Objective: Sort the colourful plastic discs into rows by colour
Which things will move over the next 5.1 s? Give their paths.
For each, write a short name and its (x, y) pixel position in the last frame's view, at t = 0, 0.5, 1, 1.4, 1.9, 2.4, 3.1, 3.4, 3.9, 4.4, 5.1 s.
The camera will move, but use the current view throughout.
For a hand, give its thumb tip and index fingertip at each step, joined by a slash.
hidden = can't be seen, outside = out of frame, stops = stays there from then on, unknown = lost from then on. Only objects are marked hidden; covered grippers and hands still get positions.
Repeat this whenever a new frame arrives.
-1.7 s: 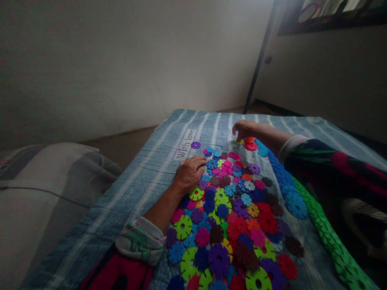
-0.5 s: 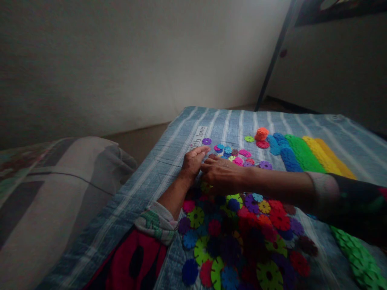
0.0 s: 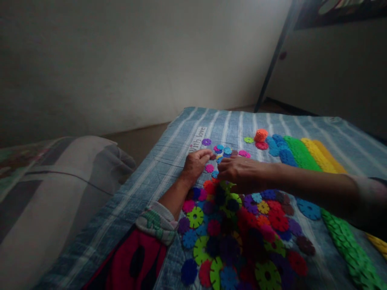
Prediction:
lime green plastic disc: (227, 186) (230, 193) (231, 193) (232, 188) (236, 171) (251, 132) (249, 138) stops
right hand: (230, 189)/(227, 186) (230, 198)/(231, 194) (230, 198)/(227, 192) (234, 194)/(232, 190) (236, 177)/(235, 175) (253, 136)/(250, 135) (250, 141)/(245, 139) (245, 164)/(242, 164) (270, 210)/(273, 214) (280, 219)/(280, 222) (277, 257)/(268, 256)

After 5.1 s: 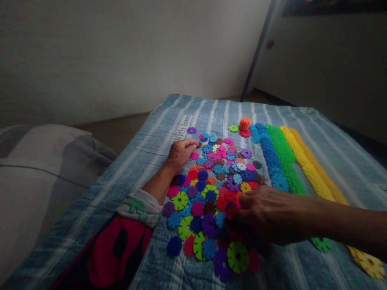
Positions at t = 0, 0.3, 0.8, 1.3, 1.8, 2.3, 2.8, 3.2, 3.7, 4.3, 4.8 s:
red plastic disc: hidden hidden hidden hidden hidden hidden hidden hidden hidden (238, 168) (241, 129)
right hand: (250, 227)/(243, 228) (247, 193)/(239, 191) (256, 241)/(239, 238) (239, 210)/(224, 202) (246, 222)/(231, 209) (244, 208)/(240, 203) (245, 194)/(231, 182) (239, 187)/(231, 185) (242, 162)/(231, 155) (240, 169)/(235, 166) (241, 133)/(235, 129)

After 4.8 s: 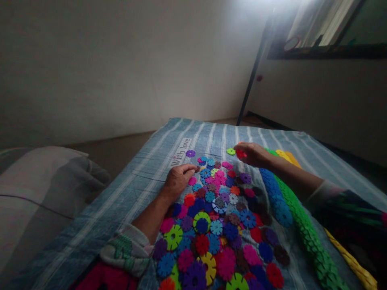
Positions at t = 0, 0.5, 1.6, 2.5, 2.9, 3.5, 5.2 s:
left hand: (194, 171)/(199, 170) (194, 171)/(199, 170) (195, 171)/(199, 169) (195, 171)/(199, 169) (197, 174)/(201, 173) (196, 179)/(204, 174) (201, 183)/(203, 172)
right hand: (241, 157)/(235, 153) (242, 158)/(239, 156) (244, 159)/(240, 156) (244, 215)/(246, 221) (246, 242)/(232, 227) (243, 181)/(245, 183) (242, 181)/(242, 178)

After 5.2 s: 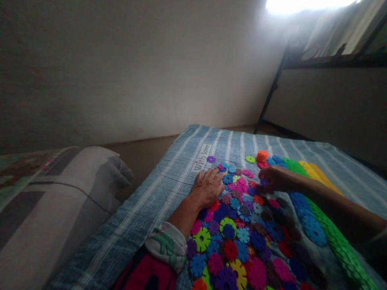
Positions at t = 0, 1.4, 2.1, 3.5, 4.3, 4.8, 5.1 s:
purple plastic disc: (211, 160) (236, 162) (242, 163) hidden hidden hidden hidden
purple plastic disc: (264, 181) (236, 161) (241, 160) stops
purple plastic disc: hidden hidden hidden (257, 237) (252, 233) (253, 239) (268, 222)
right hand: (264, 188)/(265, 185) (240, 166)/(234, 159) (238, 190)/(233, 184) outside (255, 247)/(252, 235) (255, 252)/(251, 236) (260, 229)/(261, 219)

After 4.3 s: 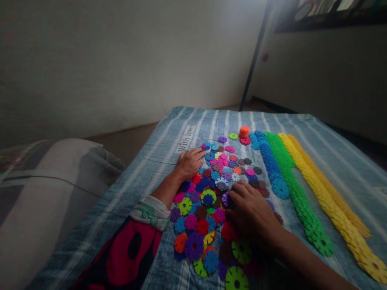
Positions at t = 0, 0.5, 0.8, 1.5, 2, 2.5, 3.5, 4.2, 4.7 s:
purple plastic disc: (227, 199) (227, 203) (238, 188) (221, 139) stops
blue plastic disc: hidden hidden hidden hidden hidden (223, 183) (261, 175) (277, 188) hidden
right hand: (229, 209)/(227, 200) (229, 213)/(227, 201) (232, 194)/(233, 187) (221, 141)/(225, 140) (228, 173)/(226, 171) (227, 192)/(220, 184) (258, 178)/(268, 181) (270, 185)/(271, 186) (252, 191)/(245, 191)

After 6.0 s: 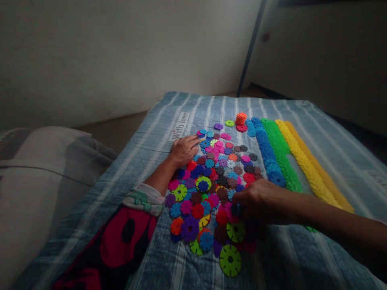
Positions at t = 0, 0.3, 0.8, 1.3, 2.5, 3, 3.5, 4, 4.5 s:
purple plastic disc: hidden (250, 226) (248, 222) (222, 130) (216, 128) (217, 128) (217, 128) (217, 128) hidden
purple plastic disc: (190, 229) (190, 229) (190, 229) (190, 229) (190, 229) (190, 229) (191, 229) (194, 222) (217, 127)
right hand: (248, 211)/(247, 213) (255, 231)/(255, 223) (253, 227)/(250, 230) (226, 130)/(227, 133) (215, 133)/(221, 134) (200, 170)/(198, 165) (201, 232)/(195, 226) (202, 235)/(202, 218) (217, 131)/(220, 129)

